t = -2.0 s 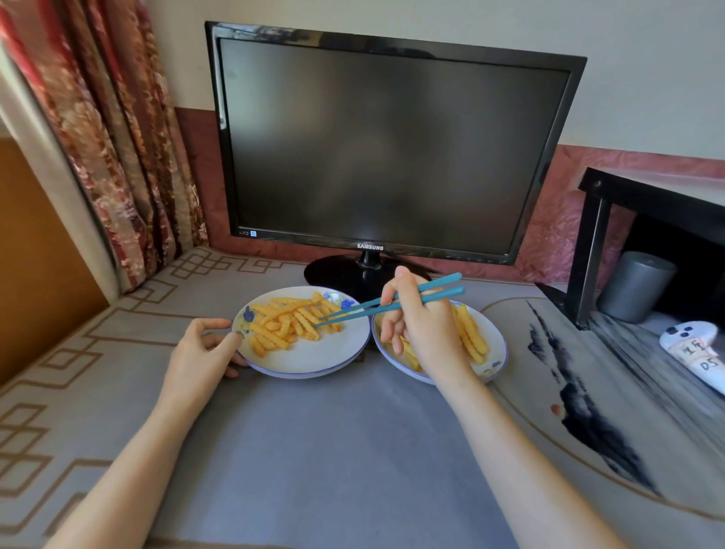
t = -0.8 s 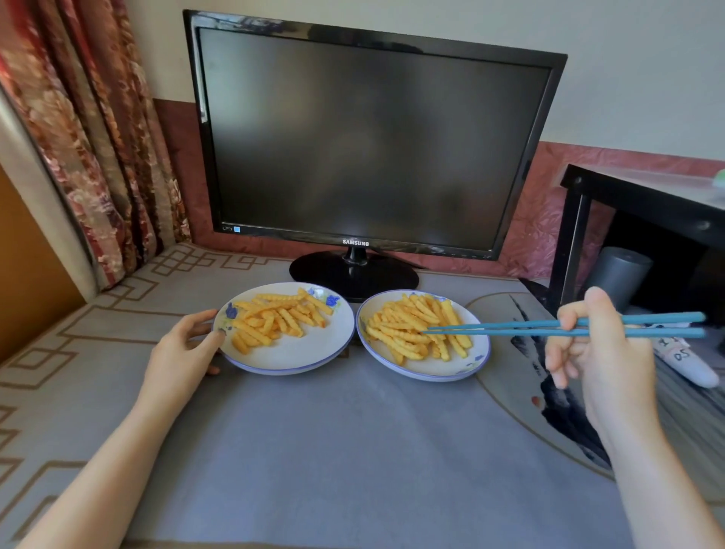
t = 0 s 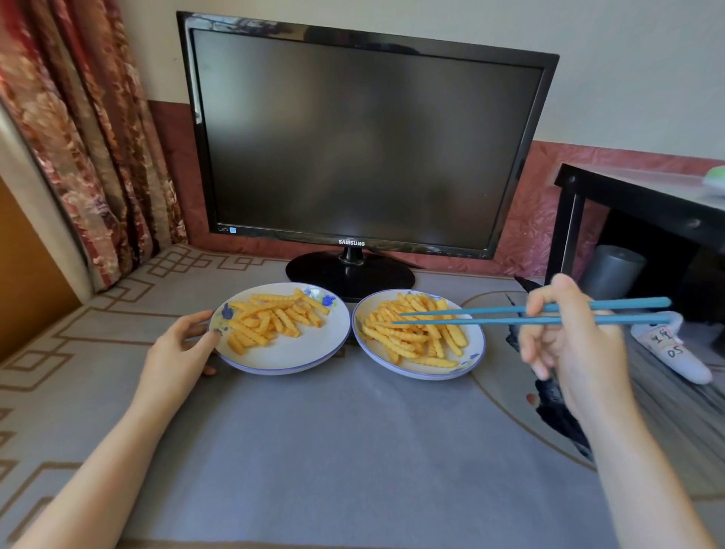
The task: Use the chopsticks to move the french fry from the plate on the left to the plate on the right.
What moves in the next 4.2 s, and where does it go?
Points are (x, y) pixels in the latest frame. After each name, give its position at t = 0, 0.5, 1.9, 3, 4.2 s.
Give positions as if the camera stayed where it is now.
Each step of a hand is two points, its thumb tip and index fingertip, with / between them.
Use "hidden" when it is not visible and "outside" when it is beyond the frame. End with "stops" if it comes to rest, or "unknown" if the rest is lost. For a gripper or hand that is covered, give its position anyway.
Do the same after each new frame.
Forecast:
blue chopsticks: (532, 315) (385, 296) (579, 339) (382, 297) (402, 295)
crinkle-cut french fry: (312, 314) (312, 315) (438, 353) hidden hidden
right hand: (558, 277)/(531, 313) (398, 263)/(382, 299) (599, 301)/(575, 335) (394, 267)/(379, 298) (423, 261)/(399, 296)

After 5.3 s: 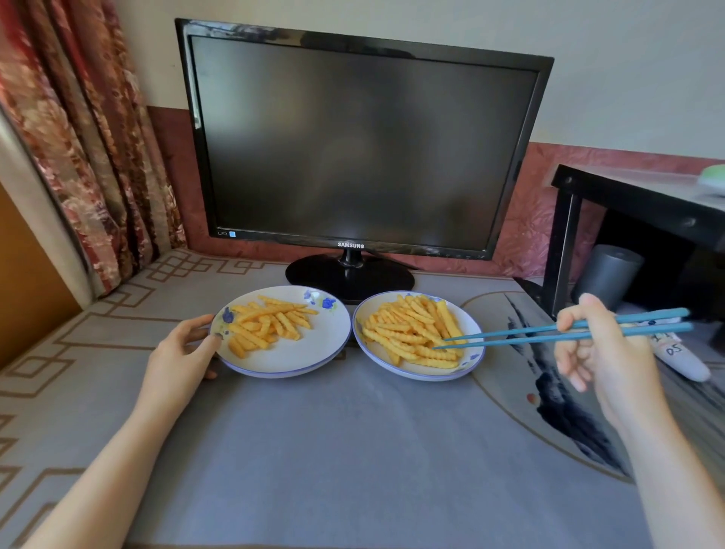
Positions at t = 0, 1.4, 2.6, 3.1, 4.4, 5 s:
blue chopsticks: (564, 333) (360, 307) (576, 325) (571, 338) (381, 298) (520, 300)
crinkle-cut french fry: (288, 324) (288, 324) (435, 299) (447, 325) hidden hidden
crinkle-cut french fry: hidden hidden (306, 328) (306, 328) (304, 330) (399, 297)
right hand: (588, 294)/(561, 328) (372, 275)/(354, 312) (606, 294)/(572, 324) (590, 299)/(556, 336) (402, 261)/(384, 296) (546, 264)/(519, 299)

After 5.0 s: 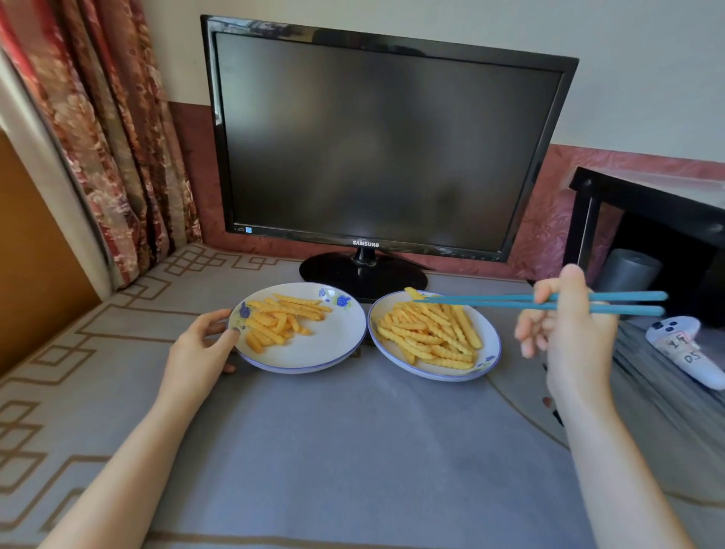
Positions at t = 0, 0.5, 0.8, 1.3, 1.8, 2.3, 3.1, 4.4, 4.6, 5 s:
blue chopsticks: (542, 302) (589, 333) (595, 325) (422, 288) (376, 305) (406, 299) (594, 327) (406, 314) (377, 300) (362, 306)
crinkle-cut french fry: (416, 297) (463, 319) hidden hidden hidden hidden hidden hidden hidden hidden
crinkle-cut french fry: hidden hidden (304, 314) (304, 314) (304, 311) (308, 307) (466, 302) hidden hidden hidden
right hand: (570, 267)/(541, 301) (620, 298)/(585, 330) (625, 290)/(585, 322) (442, 252)/(422, 285) (392, 274)/(373, 304) (426, 267)/(404, 301) (622, 300)/(585, 324) (423, 280)/(404, 315) (392, 267)/(375, 301) (377, 275)/(358, 307)

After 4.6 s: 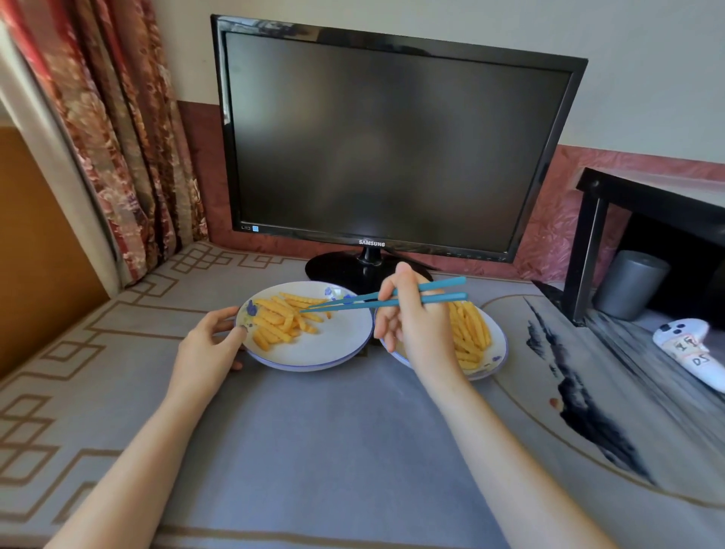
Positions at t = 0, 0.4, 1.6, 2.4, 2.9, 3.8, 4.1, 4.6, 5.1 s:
blue chopsticks: (385, 299) (370, 305) (597, 343) (545, 328) (378, 301) (398, 295) (517, 299) (588, 341) (507, 321)
crinkle-cut french fry: (293, 310) (294, 311) (457, 310) hidden hidden hidden hidden hidden hidden
crinkle-cut french fry: hidden hidden (274, 307) (274, 307) (274, 307) (299, 297) (386, 279) (457, 310) hidden
right hand: (400, 266)/(384, 300) (385, 274)/(366, 305) (631, 317)/(596, 344) (570, 295)/(537, 327) (391, 266)/(375, 301) (419, 261)/(398, 297) (543, 263)/(512, 298) (616, 309)/(577, 339) (528, 290)/(498, 323)

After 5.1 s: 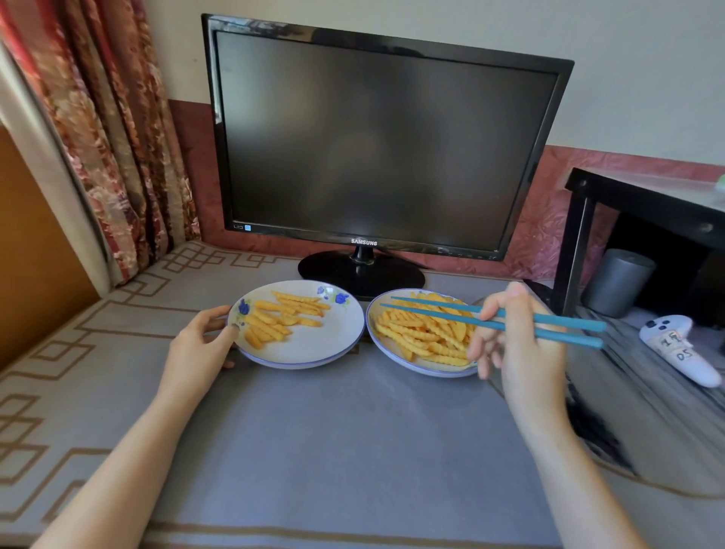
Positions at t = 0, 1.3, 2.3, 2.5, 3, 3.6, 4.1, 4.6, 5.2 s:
blue chopsticks: (494, 317) (516, 307) (541, 322) (477, 296) (369, 294) (372, 295) (473, 295) (578, 328) (489, 299)
crinkle-cut french fry: (307, 323) (394, 301) hidden hidden hidden hidden hidden hidden hidden
crinkle-cut french fry: hidden hidden (308, 311) (308, 311) (308, 311) (306, 313) (361, 294) (444, 309) hidden
right hand: (514, 287)/(486, 319) (543, 272)/(515, 308) (567, 289)/(536, 321) (501, 262)/(476, 296) (384, 261)/(367, 294) (387, 262)/(368, 297) (499, 261)/(474, 295) (610, 297)/(577, 328) (510, 265)/(484, 297)

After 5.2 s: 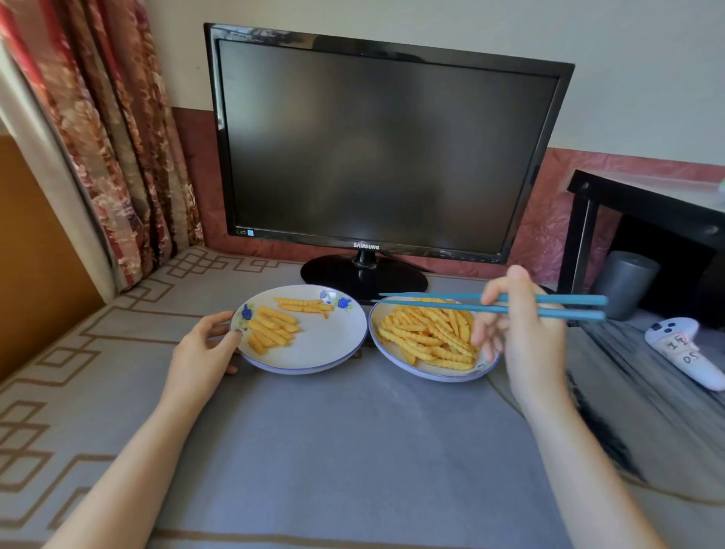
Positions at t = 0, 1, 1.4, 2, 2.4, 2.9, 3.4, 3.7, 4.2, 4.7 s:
blue chopsticks: (492, 303) (356, 296) (347, 301) (482, 288) (581, 325) (585, 339) (416, 306) (342, 295) (328, 296) (431, 294)
crinkle-cut french fry: (278, 315) (278, 315) (271, 310) (371, 284) (445, 306) hidden hidden hidden hidden hidden
crinkle-cut french fry: hidden hidden hidden hidden hidden (267, 321) (267, 321) (267, 321) (262, 317) (327, 299)
right hand: (513, 269)/(487, 301) (374, 265)/(356, 296) (363, 270)/(346, 300) (506, 255)/(480, 287) (612, 292)/(578, 323) (612, 307)/(579, 339) (433, 270)/(416, 306) (356, 259)/(341, 295) (342, 258)/(325, 295) (458, 258)/(435, 295)

